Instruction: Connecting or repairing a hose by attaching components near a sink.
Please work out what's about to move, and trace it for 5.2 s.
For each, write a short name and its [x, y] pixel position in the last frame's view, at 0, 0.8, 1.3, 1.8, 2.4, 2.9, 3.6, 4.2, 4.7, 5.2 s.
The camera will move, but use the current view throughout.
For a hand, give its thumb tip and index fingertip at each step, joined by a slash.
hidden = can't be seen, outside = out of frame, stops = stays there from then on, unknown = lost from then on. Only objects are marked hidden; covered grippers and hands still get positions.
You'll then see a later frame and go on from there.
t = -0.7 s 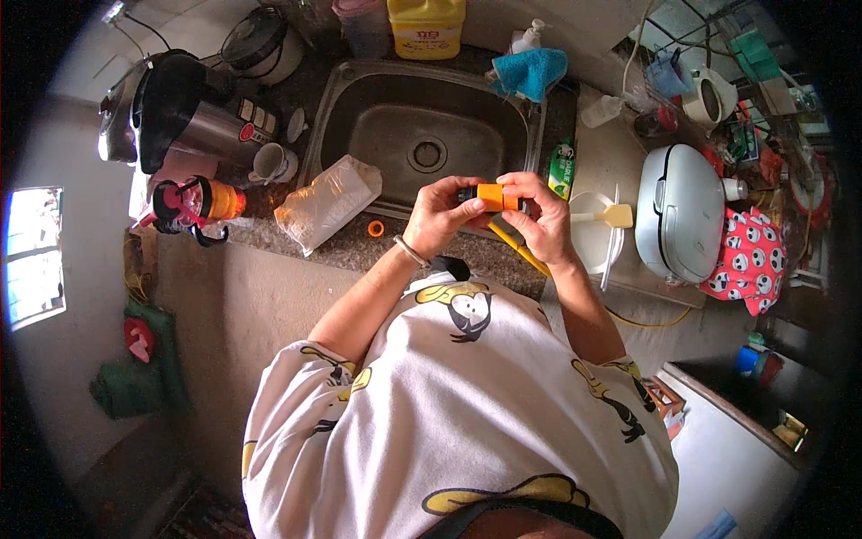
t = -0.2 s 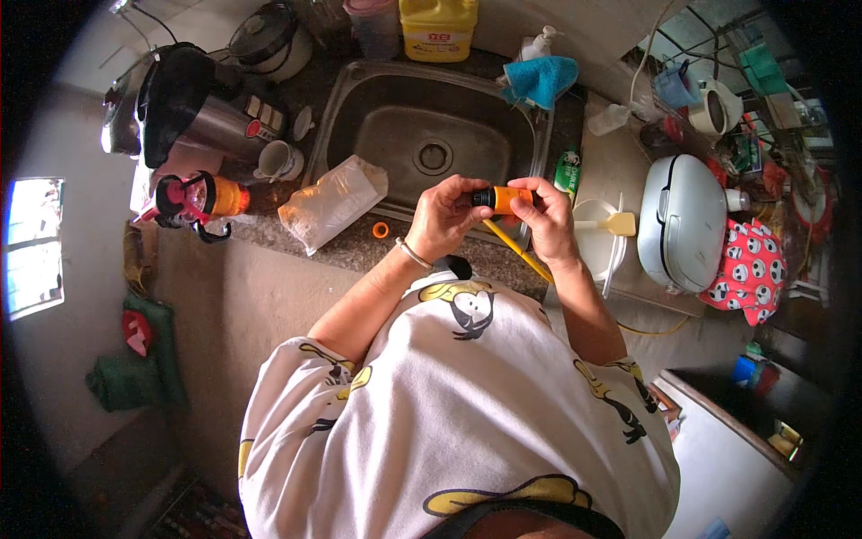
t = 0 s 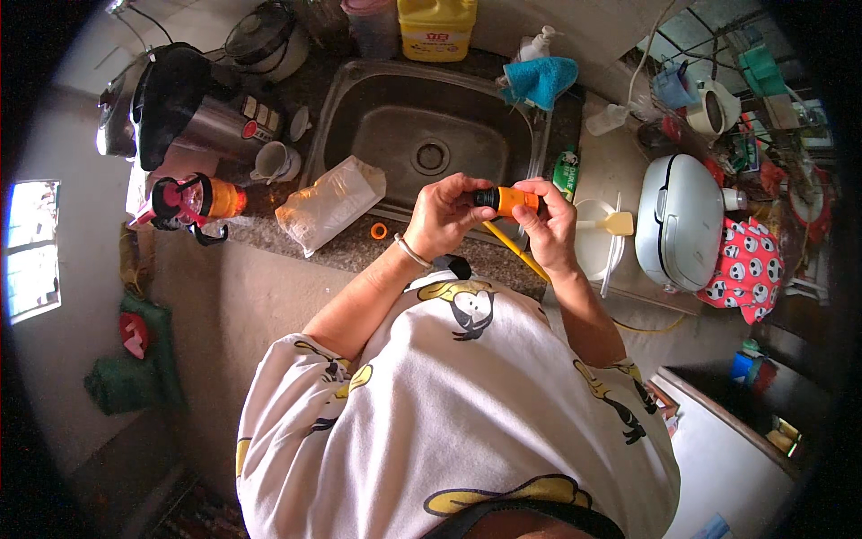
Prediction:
orange and black hose connector: [508, 201] [497, 196] [511, 189] [493, 186] [495, 202] [494, 209] [477, 223] [544, 177] [551, 190] [526, 185]
yellow hose: [509, 244] [509, 244] [509, 244] [509, 244] [509, 244] [509, 244] [472, 242] [493, 201] [504, 210] [502, 215]
left hand: [491, 214]/[487, 190] [490, 177]/[477, 187] [526, 211]/[510, 169] [504, 208]/[489, 172] [393, 249]/[374, 223] [424, 215]/[426, 208] [471, 195]/[465, 198] [523, 230]/[519, 210] stops
right hand: [515, 205]/[516, 191] [499, 176]/[503, 191] [523, 165]/[503, 176] [520, 167]/[492, 177] [513, 188]/[494, 195] [501, 200]/[500, 203] [494, 214]/[485, 213] [552, 161]/[547, 161] [549, 189]/[556, 175] [538, 179]/[537, 169]

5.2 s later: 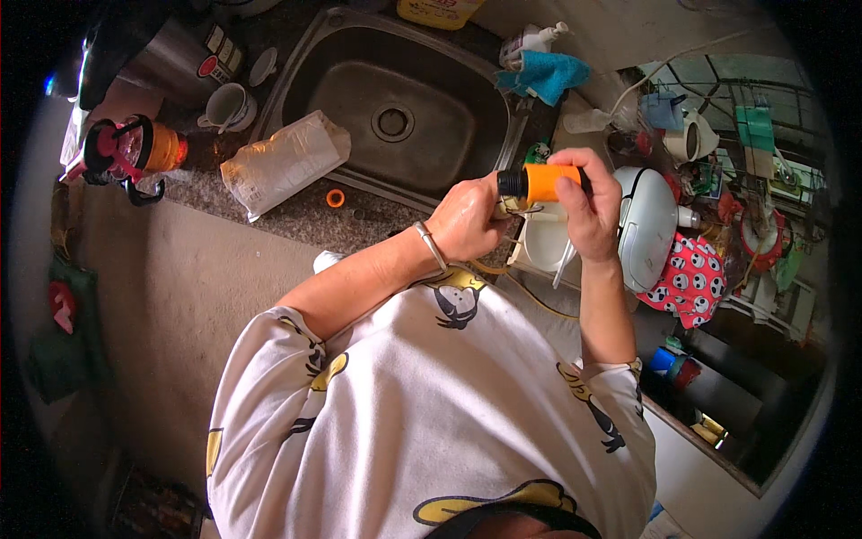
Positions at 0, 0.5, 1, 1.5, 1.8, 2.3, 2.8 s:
orange and black hose connector: [541, 183] [526, 150] [557, 200] [547, 209] [542, 210] [554, 193] [543, 185]
left hand: [504, 221]/[509, 195] [497, 223]/[501, 202] [503, 223]/[509, 199] [495, 227]/[504, 205] [489, 226]/[502, 201] [505, 222]/[510, 201] [518, 236]/[512, 223]
right hand: [559, 181]/[554, 169] [549, 132]/[536, 138] [561, 207]/[569, 183] [543, 222]/[556, 194] [536, 215]/[550, 192] [548, 199]/[560, 176] [530, 203]/[542, 176]

